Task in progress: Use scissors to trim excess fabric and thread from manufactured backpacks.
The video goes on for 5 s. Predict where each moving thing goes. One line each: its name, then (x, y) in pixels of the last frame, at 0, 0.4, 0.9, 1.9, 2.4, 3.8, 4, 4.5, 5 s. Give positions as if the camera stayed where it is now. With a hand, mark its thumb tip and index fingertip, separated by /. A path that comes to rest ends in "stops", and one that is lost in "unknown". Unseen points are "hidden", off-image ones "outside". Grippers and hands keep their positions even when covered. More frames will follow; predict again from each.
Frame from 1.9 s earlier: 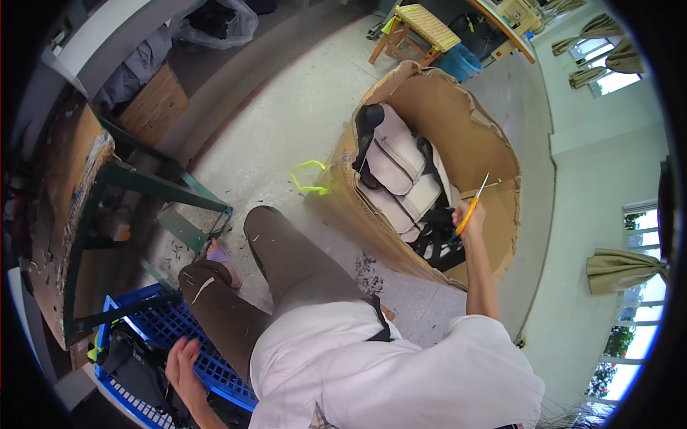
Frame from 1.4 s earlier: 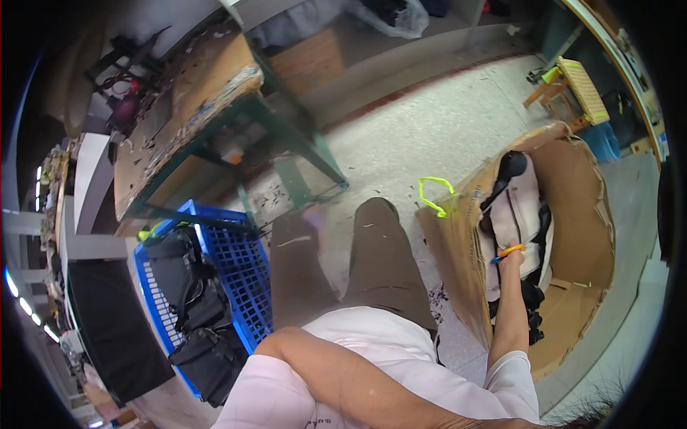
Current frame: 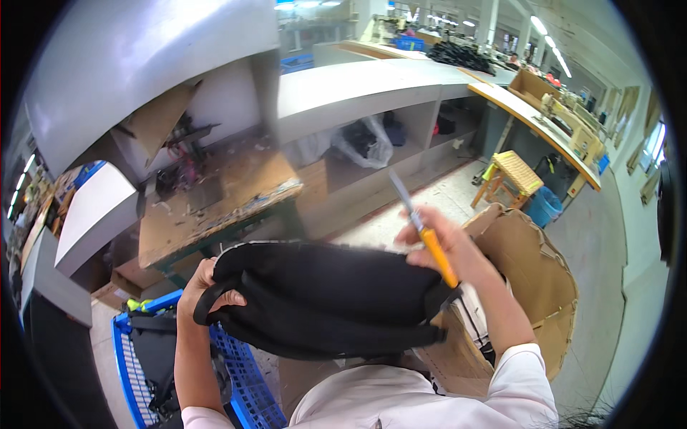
orange and blue handled scissors: (422, 230) (361, 262) (440, 297) (406, 304) (397, 303) (373, 297) (366, 294) stops
black backpack panel with beige lining: (325, 298) (301, 315) (315, 318) (305, 329) (305, 329) (310, 333) stops
left hand: (252, 299)/(249, 265) (239, 286)/(240, 254) (223, 262)/(227, 251) (211, 275)/(215, 267) (216, 277)/(217, 269) (226, 278)/(228, 273) (232, 276)/(235, 274) (238, 277)/(240, 275) (245, 277)/(247, 272)
right hand: (407, 257)/(408, 213) (354, 283)/(351, 258) (433, 333)/(431, 288) (406, 333)/(404, 296) (394, 331)/(398, 295) (373, 330)/(370, 289) (366, 327)/(363, 285) (366, 328)/(368, 293) (362, 325)/(366, 290)

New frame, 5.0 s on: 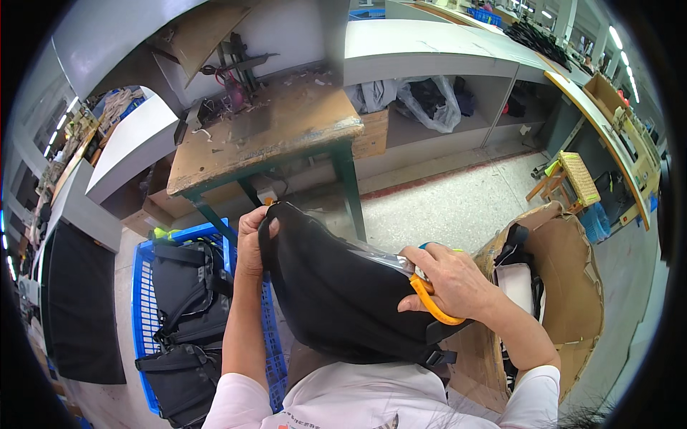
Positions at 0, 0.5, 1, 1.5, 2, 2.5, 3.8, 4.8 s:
orange and blue handled scissors: (411, 270) (428, 246) (425, 226) (425, 226) (439, 221) (455, 220) (281, 174) (334, 242)
black backpack panel with beige lining: (340, 297) (349, 280) (360, 280) (364, 283) (374, 283) (386, 289) (223, 193) (264, 240)
left hand: (278, 220)/(282, 215) (292, 211)/(295, 208) (314, 210)/(318, 204) (321, 212)/(325, 207) (329, 216)/(337, 202) (348, 225)/(352, 208) (204, 127)/(202, 127) (215, 256)/(223, 245)
right hand: (399, 305)/(413, 264) (412, 283)/(425, 233) (410, 262)/(427, 209) (411, 257)/(429, 208) (426, 252)/(443, 208) (444, 254)/(457, 210) (254, 187)/(267, 179) (314, 264)/(314, 240)

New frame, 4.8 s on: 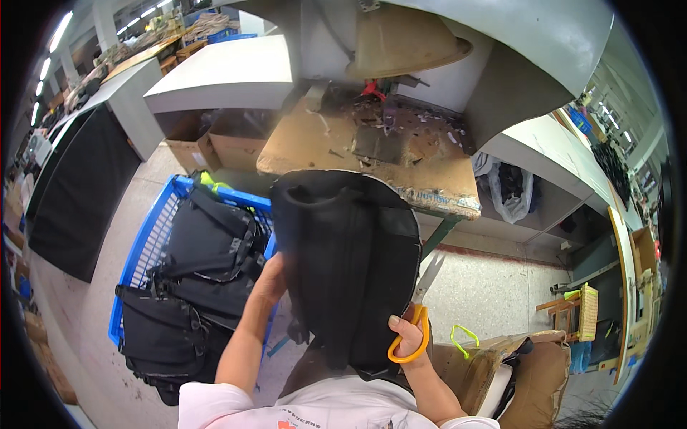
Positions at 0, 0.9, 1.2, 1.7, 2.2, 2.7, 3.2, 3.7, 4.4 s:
orange and blue handled scissors: (416, 308) (443, 324) (444, 322) (445, 322) (440, 318) (437, 319) (407, 252) (394, 190) (396, 197)
black backpack panel with beige lining: (346, 268) (355, 329) (355, 329) (356, 331) (356, 330) (353, 333) (302, 250) (309, 160) (316, 167)
left hand: (280, 253)/(290, 243) (338, 295)/(351, 284) (338, 297)/(348, 288) (337, 301)/(351, 290) (341, 306)/(351, 292) (342, 309)/(353, 294) (296, 200)/(306, 187) (317, 108)/(321, 100) (328, 114)/(336, 106)
right hand: (392, 320)/(396, 294) (426, 353)/(443, 314) (427, 351)/(443, 312) (437, 337)/(447, 314) (429, 337)/(439, 311) (428, 339)/(439, 316) (379, 259)/(390, 244) (363, 193)/(376, 182) (365, 203)/(378, 191)

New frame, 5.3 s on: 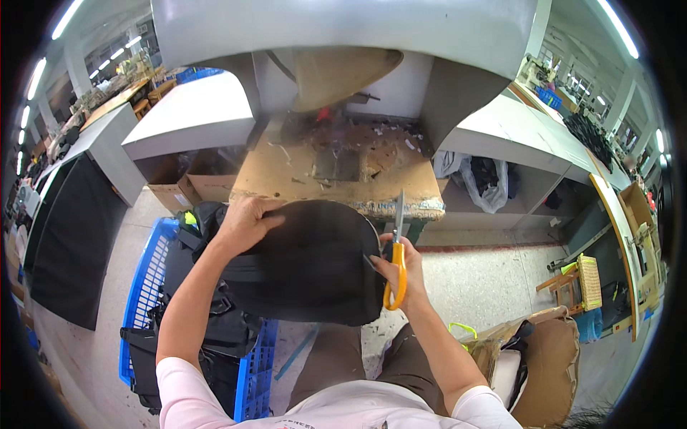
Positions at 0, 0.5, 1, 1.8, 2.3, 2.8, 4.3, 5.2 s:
orange and blue handled scissors: (397, 247) (369, 204) (375, 204) (419, 290) (436, 310) (454, 327) (440, 331) (434, 333)
black backpack panel with beige lining: (298, 262) (276, 219) (283, 216) (352, 336) (357, 342) (363, 348) (355, 352) (353, 353)
left hand: (281, 221)/(288, 202) (267, 169)/(273, 155) (278, 166)/(281, 155) (365, 314)/(365, 299) (289, 305)/(284, 285) (288, 309)/(280, 291) (273, 314)/(265, 298) (271, 315)/(264, 300)
right hand: (369, 259)/(381, 240) (346, 216)/(355, 200) (351, 216)/(360, 199) (409, 308)/(415, 279) (427, 331)/(427, 302) (451, 372)/(450, 318) (438, 373)/(436, 322) (429, 361)/(436, 328)

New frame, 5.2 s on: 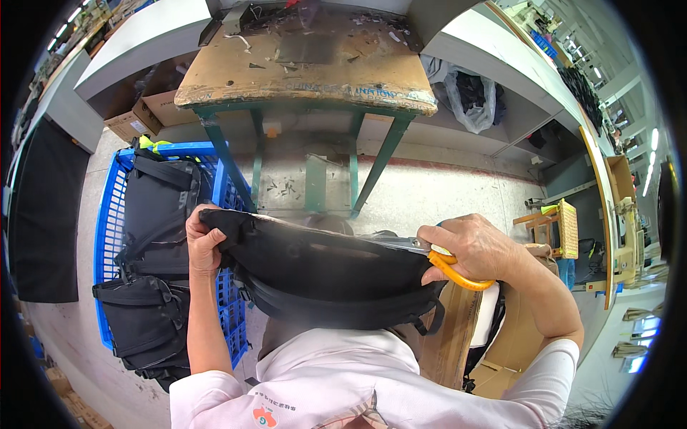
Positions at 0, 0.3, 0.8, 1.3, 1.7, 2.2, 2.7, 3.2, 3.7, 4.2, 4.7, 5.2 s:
orange and blue handled scissors: (428, 251) (436, 244) (438, 250) (435, 247) (418, 251) (410, 245) (394, 237) (364, 246) (354, 245) (418, 197) (339, 259) (357, 261)
black backpack panel with beige lining: (327, 275) (329, 272) (329, 273) (328, 274) (326, 276) (321, 274) (318, 275) (312, 281) (312, 280) (235, 265) (283, 281) (281, 252)
left hand: (226, 233)/(218, 215) (226, 233)/(218, 215) (224, 233)/(215, 215) (225, 236)/(217, 218) (226, 241)/(216, 220) (225, 241)/(216, 223) (233, 245)/(223, 226) (236, 253)/(225, 235) (239, 251)/(227, 235) (166, 291)/(148, 279) (324, 331)/(326, 307) (230, 226)/(236, 223)
right hand: (423, 287)/(429, 245) (433, 288)/(434, 233) (434, 283)/(440, 242) (434, 297)/(433, 236) (415, 294)/(416, 243) (407, 289)/(411, 240) (395, 287)/(392, 224) (365, 293)/(365, 241) (355, 293)/(356, 238) (383, 254)/(393, 168) (324, 286)/(324, 250) (338, 293)/(326, 250)

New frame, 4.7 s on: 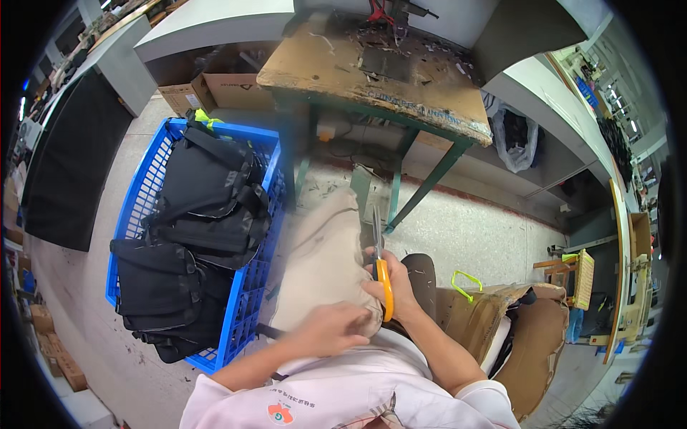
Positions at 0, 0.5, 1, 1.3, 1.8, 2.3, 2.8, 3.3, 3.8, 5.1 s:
orange and blue handled scissors: (381, 263) (407, 263) (428, 166) (430, 132) (442, 128) (420, 169) (446, 108) (355, 233) (425, 98) (440, 90)
black backpack panel with beige lining: (324, 273) (328, 246) (300, 154) (312, 127) (327, 113) (309, 151) (249, 192) (198, 156) (302, 95) (325, 103)
left hand: (353, 328)/(360, 306) (276, 214)/(281, 214) (206, 152)/(200, 139) (221, 98)/(215, 90) (242, 76)/(237, 67) (224, 152)/(191, 124) (182, 203)/(185, 183) (105, 237)/(106, 217) (205, 136)/(207, 121) (242, 135)/(250, 125)
right hand: (362, 286)/(369, 253) (384, 290)/(380, 248) (402, 195)/(408, 155) (404, 155)/(409, 126) (417, 147)/(421, 122) (401, 193)/(396, 150) (403, 134)/(408, 95) (319, 256)/(331, 209) (400, 110)/(413, 88) (415, 102)/(427, 82)

